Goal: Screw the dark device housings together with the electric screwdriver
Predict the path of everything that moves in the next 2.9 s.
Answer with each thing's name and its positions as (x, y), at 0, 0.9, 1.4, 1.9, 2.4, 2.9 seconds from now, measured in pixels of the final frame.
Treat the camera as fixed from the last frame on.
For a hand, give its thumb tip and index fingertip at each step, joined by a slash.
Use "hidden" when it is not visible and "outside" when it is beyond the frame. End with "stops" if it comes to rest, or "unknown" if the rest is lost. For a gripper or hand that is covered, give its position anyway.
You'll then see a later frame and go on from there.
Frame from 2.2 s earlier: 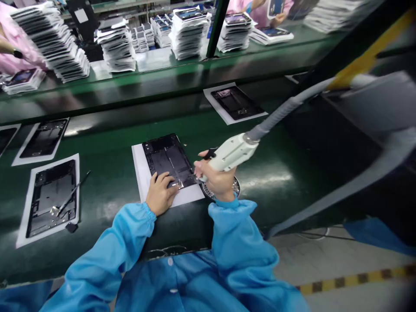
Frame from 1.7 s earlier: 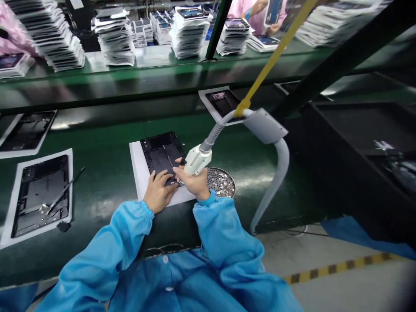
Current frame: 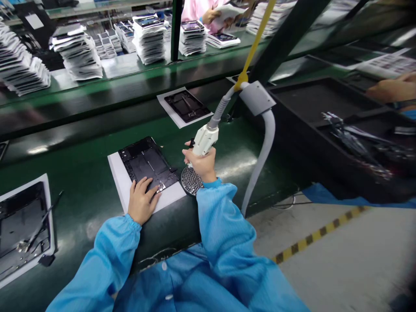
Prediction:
white electric screwdriver: (205, 140) (198, 149) (165, 164) (182, 159) (194, 156) (185, 156)
dark device housing on white sheet: (148, 166) (147, 165) (143, 165) (145, 170) (149, 174) (124, 165)
left hand: (159, 194)/(158, 187) (159, 192)/(157, 186) (159, 194)/(158, 187) (159, 198)/(158, 188) (131, 190)/(118, 200) (100, 173)/(95, 178)
right hand: (184, 150)/(185, 146) (170, 160)/(171, 153) (146, 177)/(147, 169) (156, 170)/(157, 161) (167, 165)/(170, 157) (165, 165)/(165, 158)

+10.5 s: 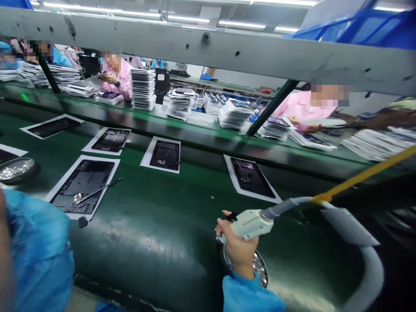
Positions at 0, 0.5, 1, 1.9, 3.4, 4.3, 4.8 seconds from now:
white electric screwdriver: (250, 224) (250, 228) (242, 220) (240, 213) (287, 228) (287, 232) (290, 235)
dark device housing on white sheet: (165, 154) (165, 154) (165, 154) (199, 188) (211, 209) (216, 209) (216, 209)
right hand: (219, 217)/(225, 212) (220, 217)/(225, 212) (216, 214)/(218, 208) (225, 212)/(223, 209) (258, 218)/(254, 211) (258, 220)/(255, 215) (256, 221)/(253, 214)

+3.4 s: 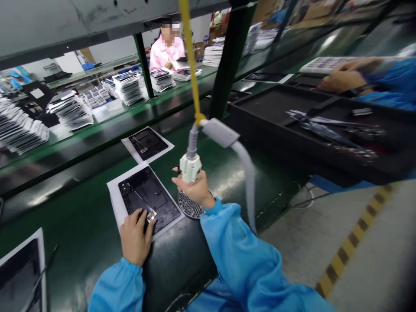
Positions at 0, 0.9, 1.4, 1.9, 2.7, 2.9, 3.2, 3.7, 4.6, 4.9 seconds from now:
white electric screwdriver: (190, 168) (190, 172) (192, 173) (171, 193) (170, 190) (196, 171) (188, 168) (186, 171) (161, 194) (160, 200)
left hand: (152, 220)/(146, 211) (159, 230)/(159, 218) (160, 231)/(165, 222) (163, 230)/(166, 225) (160, 231)/(163, 223) (160, 231)/(162, 224) (158, 231)/(161, 223) (159, 232)/(162, 223) (162, 230)/(161, 218) (161, 230)/(161, 219)
right hand: (172, 179)/(172, 172) (172, 181)/(172, 177) (170, 184)/(170, 177) (148, 211)/(151, 199) (153, 205)/(151, 197) (172, 185)/(173, 179) (171, 181)/(170, 174) (170, 183)/(170, 179) (142, 212)/(140, 202) (141, 217)/(140, 208)

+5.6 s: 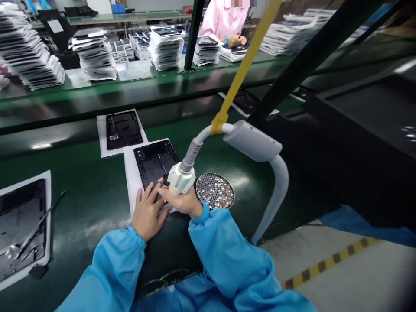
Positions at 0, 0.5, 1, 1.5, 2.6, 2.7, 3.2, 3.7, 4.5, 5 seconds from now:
white electric screwdriver: (181, 179) (182, 180) (180, 172) (200, 163) (159, 177) (158, 178) (162, 177) (169, 174) (236, 157) (225, 160)
dark device housing on white sheet: (158, 169) (160, 171) (157, 168) (158, 177) (139, 130) stops
dark device housing on white sheet: (124, 129) (124, 129) (124, 129) (124, 129) (105, 128) (103, 129) (93, 133) (122, 156) (164, 184) (167, 183)
left hand: (168, 206)/(168, 195) (169, 208)/(171, 194) (169, 207)/(169, 193) (136, 198)/(123, 201) (132, 144)/(125, 137) (125, 153)/(122, 147) (95, 154)/(101, 152) (123, 185)/(130, 179) (170, 211)/(171, 209) (172, 217)/(173, 210)
right hand: (159, 189)/(158, 186) (156, 194)/(160, 184) (156, 191)/(156, 180) (177, 177)/(183, 182) (156, 184)/(157, 184) (156, 185)/(156, 184) (156, 184)/(157, 185) (159, 181)/(160, 180) (205, 167)/(209, 162) (198, 169)/(201, 161)

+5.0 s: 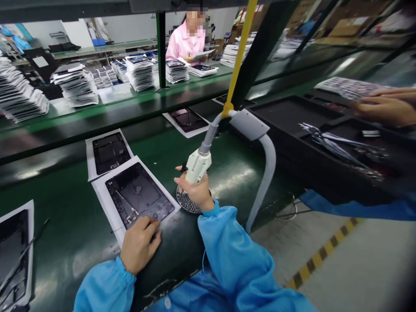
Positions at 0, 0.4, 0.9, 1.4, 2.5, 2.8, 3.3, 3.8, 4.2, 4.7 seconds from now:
white electric screwdriver: (198, 166) (195, 167) (194, 167) (193, 168) (200, 167) (178, 175) (167, 184) (181, 175) (202, 164) (193, 166)
dark device housing on white sheet: (138, 197) (139, 200) (140, 200) (141, 199) (140, 198) (134, 191) (129, 191) (131, 192) (136, 189) (137, 190)
left hand: (159, 230)/(161, 222) (141, 222)/(136, 214) (135, 222)/(131, 222) (142, 216)/(137, 218) (156, 232)/(156, 223) (157, 217)/(158, 211) (158, 219)/(161, 211) (157, 219)/(160, 211) (155, 218)/(154, 208) (154, 217)/(153, 209)
right hand: (175, 178)/(179, 171) (174, 178)/(177, 172) (174, 179)/(176, 174) (174, 179)/(174, 175) (173, 180)/(179, 188) (152, 191)/(154, 190) (147, 198)/(154, 199) (157, 189)/(159, 186) (176, 176)/(178, 170) (172, 178)/(175, 183)

